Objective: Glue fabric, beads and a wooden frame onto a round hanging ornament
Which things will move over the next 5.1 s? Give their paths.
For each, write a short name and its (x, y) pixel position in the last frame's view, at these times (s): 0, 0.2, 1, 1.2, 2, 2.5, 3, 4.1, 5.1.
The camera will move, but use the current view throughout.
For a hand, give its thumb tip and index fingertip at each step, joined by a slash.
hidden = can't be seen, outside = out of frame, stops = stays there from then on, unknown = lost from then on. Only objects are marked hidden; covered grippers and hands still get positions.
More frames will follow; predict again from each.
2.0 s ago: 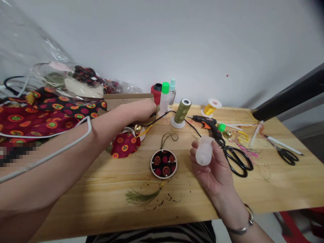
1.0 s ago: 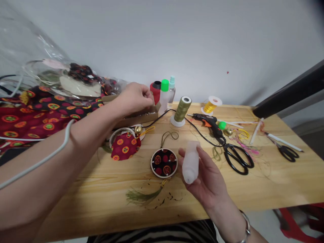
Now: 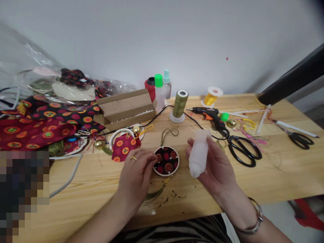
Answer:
left hand: (154, 159)/(158, 159) (152, 158)/(157, 160) (156, 158)/(160, 159) (155, 159)/(161, 158) (158, 160)/(165, 159) (157, 159)/(161, 159) (156, 159)/(161, 157) (157, 159)/(160, 158) (156, 159)/(159, 161)

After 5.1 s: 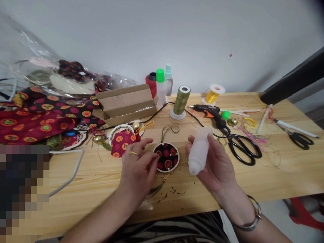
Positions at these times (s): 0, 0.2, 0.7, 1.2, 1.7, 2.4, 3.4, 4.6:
left hand: (156, 155)/(158, 157) (156, 155)/(158, 157) (156, 155)/(159, 153) (153, 155)/(156, 153) (154, 155)/(157, 154) (155, 154)/(158, 155) (154, 154)/(158, 153) (153, 151)/(157, 149)

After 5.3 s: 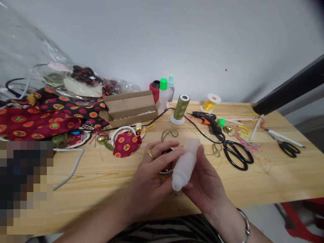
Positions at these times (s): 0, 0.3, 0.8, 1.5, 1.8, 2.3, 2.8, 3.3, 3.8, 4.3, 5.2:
translucent white glue bottle: (185, 165) (177, 166) (180, 170) (194, 128) stops
left hand: (185, 177)/(185, 154) (179, 175)/(184, 158) (179, 177)/(184, 158) (146, 154)/(148, 162) (143, 151)/(151, 158) (136, 151)/(145, 155) (141, 154)/(149, 152) (144, 152)/(151, 153) stops
right hand: (197, 145)/(181, 151) (197, 153)/(178, 173) (179, 173)/(174, 161) (190, 140)/(193, 137) (180, 162)/(170, 160) (173, 165)/(168, 171) (172, 164)/(167, 173) (173, 165)/(166, 174) (171, 166)/(166, 174) (172, 167)/(164, 173) (170, 168)/(164, 176)

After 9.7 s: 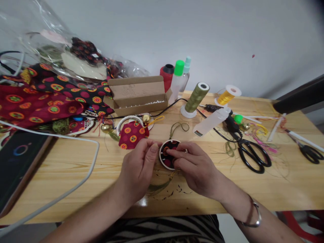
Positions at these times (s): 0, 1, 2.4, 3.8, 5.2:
left hand: (155, 146)/(160, 148) (156, 145)/(160, 147) (158, 146)/(162, 145) (144, 145)/(145, 163) (172, 129)/(173, 138)
right hand: (183, 163)/(175, 170) (183, 164)/(171, 168) (183, 163)/(175, 170) (166, 158)/(167, 163) (179, 129)/(170, 133)

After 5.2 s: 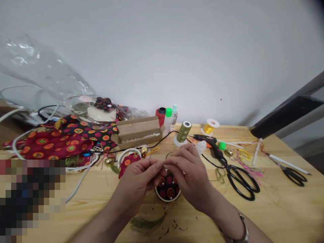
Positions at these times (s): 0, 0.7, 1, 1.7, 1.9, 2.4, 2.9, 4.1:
left hand: (164, 162)/(166, 170) (163, 166)/(163, 171) (160, 166)/(155, 180) (164, 174)/(163, 178) (163, 171)/(161, 176) (133, 129)/(131, 131) (131, 131)/(130, 133) (167, 164)/(168, 168)
right hand: (169, 162)/(163, 166) (174, 163)/(171, 168) (173, 171)/(171, 179) (166, 176)/(162, 176) (165, 177)/(164, 176) (163, 190)/(161, 185) (163, 190)/(162, 184) (173, 169)/(168, 165)

